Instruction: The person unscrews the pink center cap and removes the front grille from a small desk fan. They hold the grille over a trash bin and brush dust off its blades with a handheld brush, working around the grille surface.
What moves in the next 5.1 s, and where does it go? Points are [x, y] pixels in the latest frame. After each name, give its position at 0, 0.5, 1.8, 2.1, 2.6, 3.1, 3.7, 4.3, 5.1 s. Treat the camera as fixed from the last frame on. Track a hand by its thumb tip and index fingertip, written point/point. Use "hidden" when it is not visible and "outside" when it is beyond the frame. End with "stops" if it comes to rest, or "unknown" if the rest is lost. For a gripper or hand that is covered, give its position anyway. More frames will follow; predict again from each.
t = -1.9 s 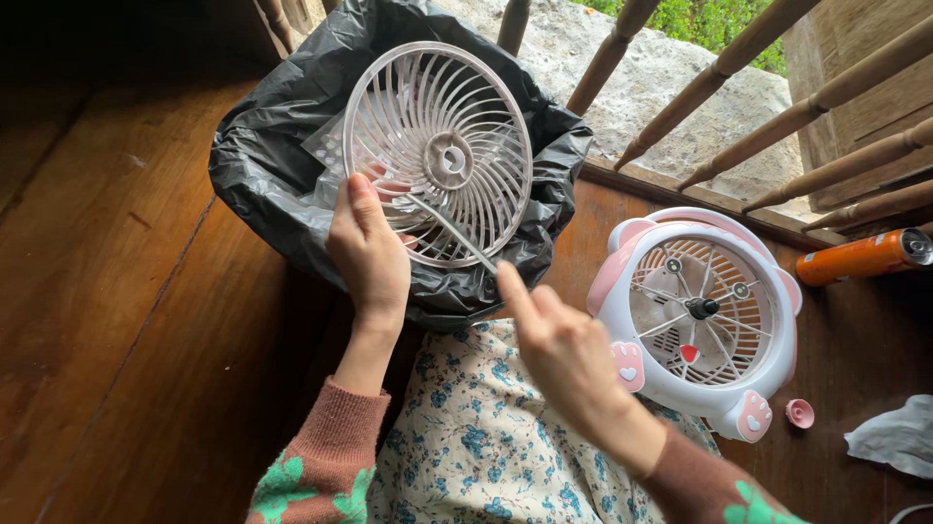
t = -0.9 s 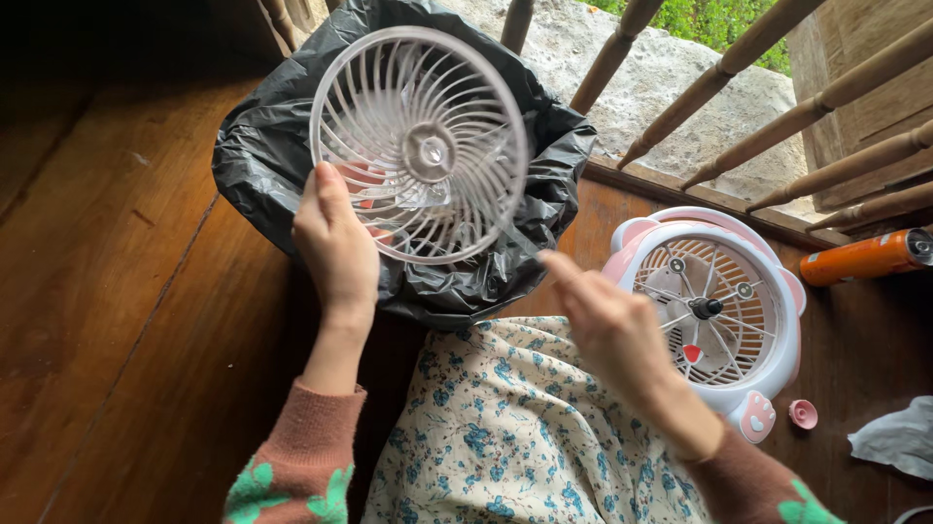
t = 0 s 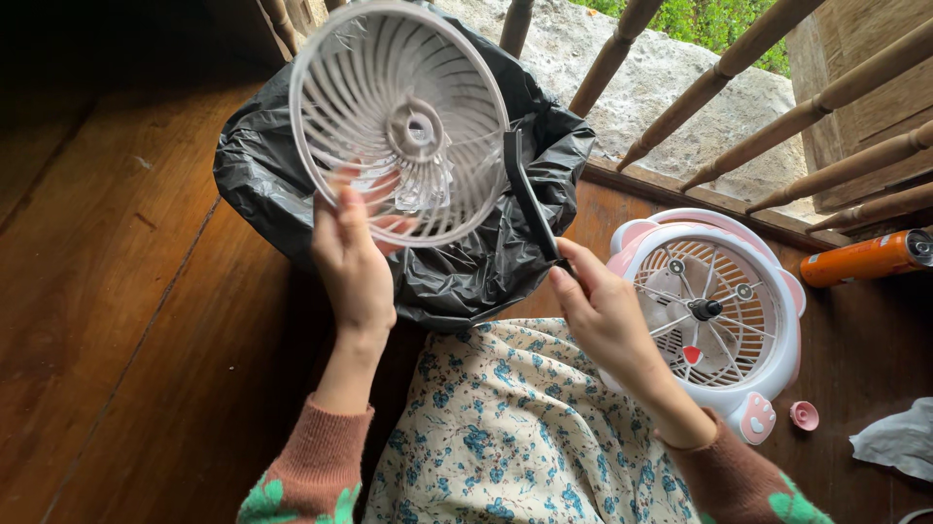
round white fan grille: [407, 127] [402, 154] [443, 175] [440, 168] [443, 170] [436, 157] [446, 159] [448, 169] [444, 172]
long black cleaning brush: [545, 240] [534, 243] [504, 248] [479, 251] [510, 238] [482, 237] [492, 257] [474, 250] [496, 244]
left hand: [352, 192]/[361, 169] [370, 213]/[372, 181] [418, 236]/[402, 201] [409, 228]/[409, 203] [413, 225]/[403, 193] [403, 202]/[397, 177] [417, 206]/[408, 180] [419, 213]/[411, 193] [410, 209]/[416, 192]
right hand: [553, 273]/[548, 245] [546, 259]/[529, 245] [516, 289]/[517, 229] [507, 319]/[497, 257] [533, 289]/[521, 232] [518, 297]/[498, 233] [525, 296]/[507, 237] [499, 311]/[491, 252] [536, 313]/[514, 254]

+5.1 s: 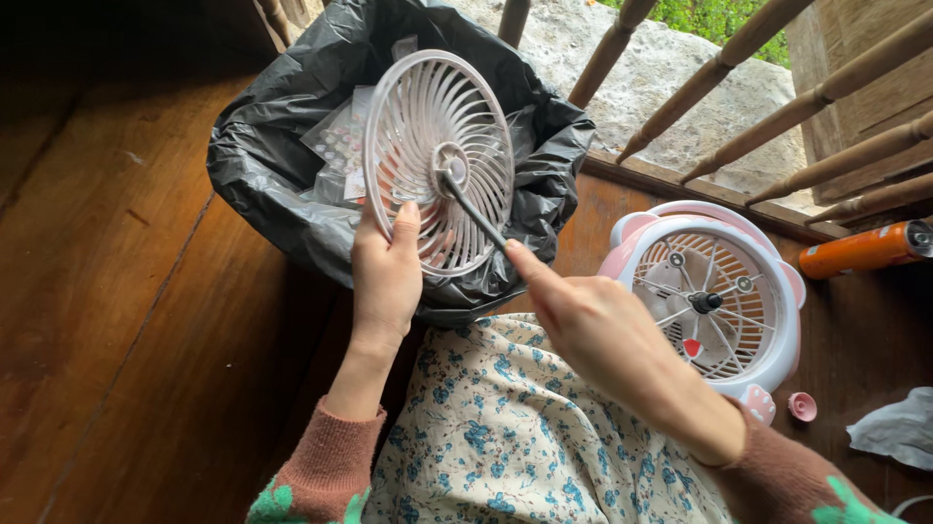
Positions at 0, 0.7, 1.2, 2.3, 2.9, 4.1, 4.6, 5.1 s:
long black cleaning brush: [496, 237] [526, 228] [542, 212] [533, 235] [547, 216] [535, 233] [535, 230] [550, 215]
left hand: [407, 203]/[413, 184] [391, 204]/[397, 177] [392, 208]/[398, 188] [394, 205]/[392, 161] [394, 207]/[390, 165] [430, 231]/[405, 176] [421, 218]/[427, 182] [351, 195]/[399, 183]
right hand: [537, 307]/[513, 247] [602, 280]/[544, 227] [613, 279]/[556, 220] [611, 276]/[552, 224] [615, 275]/[553, 222] [595, 289]/[548, 234] [597, 286]/[550, 234] [629, 263]/[564, 217]

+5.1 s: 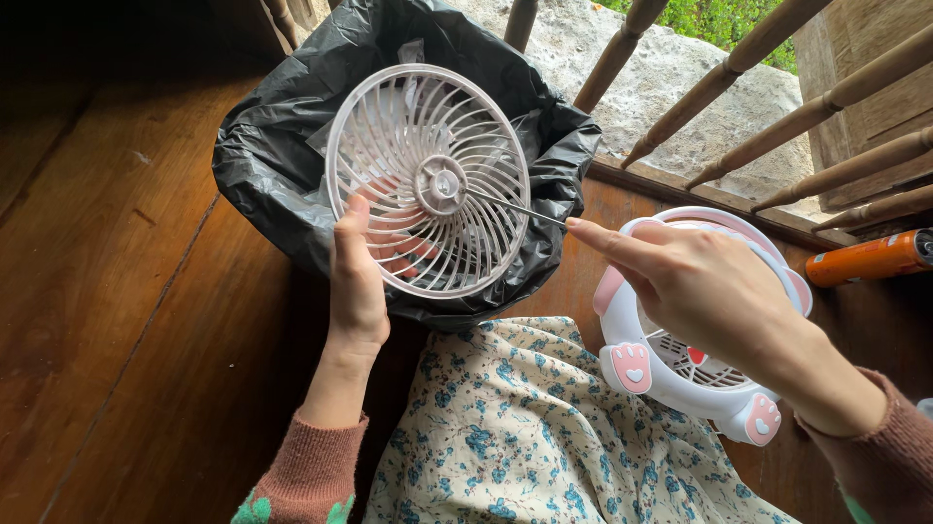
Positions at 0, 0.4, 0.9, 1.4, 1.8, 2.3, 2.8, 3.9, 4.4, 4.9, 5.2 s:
round white fan grille: [433, 182] [439, 186] [447, 197] [451, 195] [451, 193] [452, 197] [452, 198] [455, 195] [421, 211] [429, 220] [437, 221]
long black cleaning brush: [554, 221] [546, 232] [557, 233] [575, 227] [569, 213] [564, 236] [573, 228] [594, 204] [592, 258] [577, 245] [571, 237]
left hand: [355, 199]/[403, 188] [362, 201]/[410, 186] [365, 205]/[409, 190] [369, 203]/[415, 189] [369, 204]/[416, 189] [372, 205]/[418, 189] [371, 203]/[418, 191] [373, 204]/[419, 189] [351, 212]/[339, 189] [329, 189]/[347, 167] [336, 189]/[351, 162]
right hand: [633, 270]/[568, 223] [635, 274]/[563, 238] [647, 268]/[569, 228] [659, 260]/[580, 222] [664, 258]/[591, 221] [660, 270]/[578, 234] [665, 265]/[583, 228] [680, 221]/[608, 210] [631, 269]/[611, 263] [603, 265]/[593, 249] [593, 244]/[586, 231]

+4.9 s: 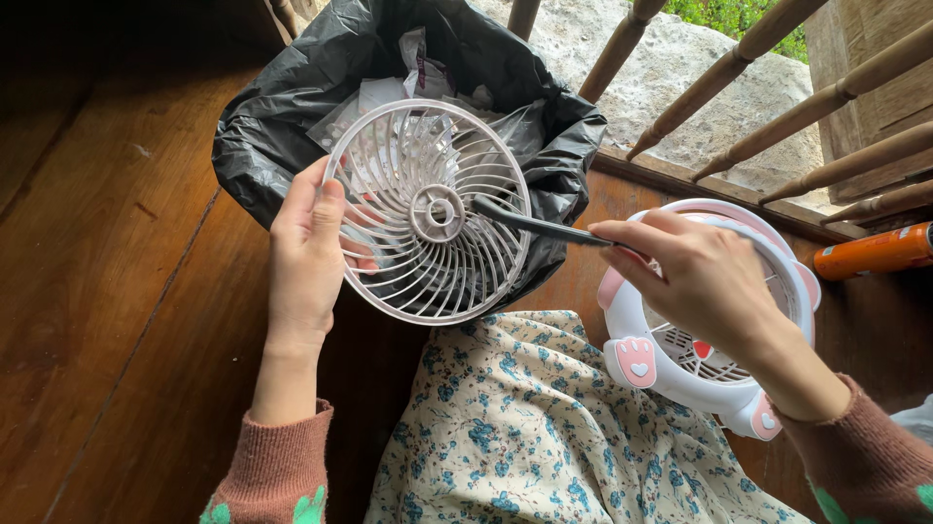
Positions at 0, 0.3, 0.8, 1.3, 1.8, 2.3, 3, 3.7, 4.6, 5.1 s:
round white fan grille: [432, 213] [439, 213] [447, 219] [447, 216] [453, 217] [457, 218] [461, 220] [463, 218] stops
long black cleaning brush: [582, 237] [575, 229] [572, 242] [572, 240] [572, 226] [563, 216] [570, 214] [558, 207] [576, 215] [577, 171]
left hand: [330, 181]/[349, 158] [337, 181]/[353, 153] [347, 185]/[365, 158] [347, 184]/[365, 158] [356, 184]/[373, 159] [358, 184]/[376, 158] [362, 190]/[378, 163] [365, 185]/[384, 158] [369, 184]/[389, 154] [370, 173]/[385, 146]
right hand: [607, 257]/[597, 241] [597, 236]/[590, 223] [604, 275]/[598, 234] [603, 257]/[615, 243] [604, 275]/[612, 231] [614, 246]/[613, 226] [628, 215]/[612, 202] [621, 208]/[610, 213] [629, 205]/[640, 229] [614, 174]/[599, 178]

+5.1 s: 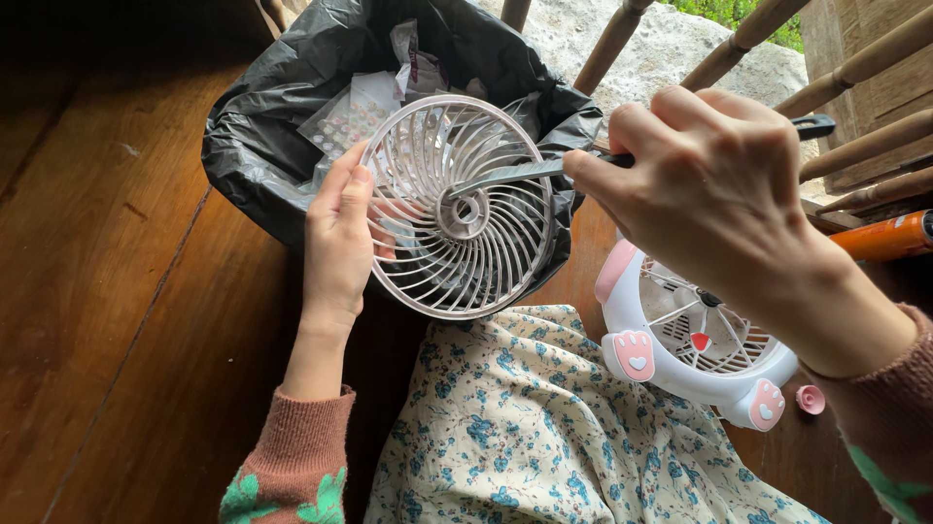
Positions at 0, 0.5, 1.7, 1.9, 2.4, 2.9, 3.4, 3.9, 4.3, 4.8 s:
round white fan grille: [459, 208] [463, 207] [463, 213] [467, 210] [467, 217] [462, 212] [455, 214] [415, 238] stops
long black cleaning brush: [571, 164] [565, 152] [543, 133] [528, 138] [535, 133] [587, 138] [612, 172] [599, 175] [590, 168] [579, 175]
left hand: [362, 170]/[377, 141] [368, 173]/[383, 143] [365, 178]/[382, 148] [371, 177]/[387, 143] [371, 182]/[386, 150] [363, 177]/[379, 145] [356, 179]/[371, 150] [310, 213]/[291, 191] [485, 161]/[503, 163] [483, 121]/[492, 130]
right hand: [609, 167]/[593, 170] [597, 158]/[585, 154] [578, 112]/[577, 127] [546, 131]/[564, 127] [556, 122]/[570, 124] [611, 138]/[615, 133] [624, 175]/[636, 174] [616, 168]/[626, 172] [609, 160]/[607, 178] [598, 165]/[596, 182]

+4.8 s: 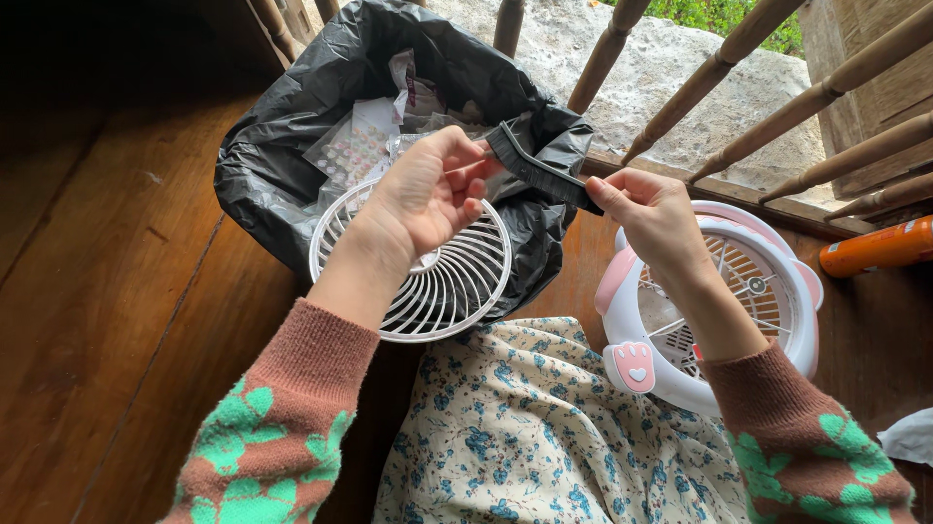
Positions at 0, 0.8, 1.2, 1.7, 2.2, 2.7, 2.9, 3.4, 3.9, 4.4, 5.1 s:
round white fan grille: [414, 261] [414, 261] [414, 261] [416, 256] [432, 236] [437, 245] [440, 244] [444, 238] stops
long black cleaning brush: [574, 192] [608, 193] [612, 188] [573, 210] [539, 207] [513, 236] [523, 231] [538, 207] [538, 208] [533, 215] [540, 217]
left hand: [477, 146]/[486, 154] [486, 115]/[461, 132] [461, 114]/[448, 104] [362, 203]/[339, 208] [370, 150]/[371, 176] [383, 157]/[380, 184] [385, 158]/[382, 183] [386, 158]/[384, 182] stops
right hand: [592, 183]/[591, 198] [625, 188]/[626, 204] [631, 194]/[630, 200] [585, 230]/[593, 219] [562, 232]/[543, 197] [576, 275]/[532, 235] [586, 261]/[539, 226] [594, 238]/[554, 209] [594, 240]/[557, 208] [585, 249]/[550, 213] [593, 250]/[559, 213]

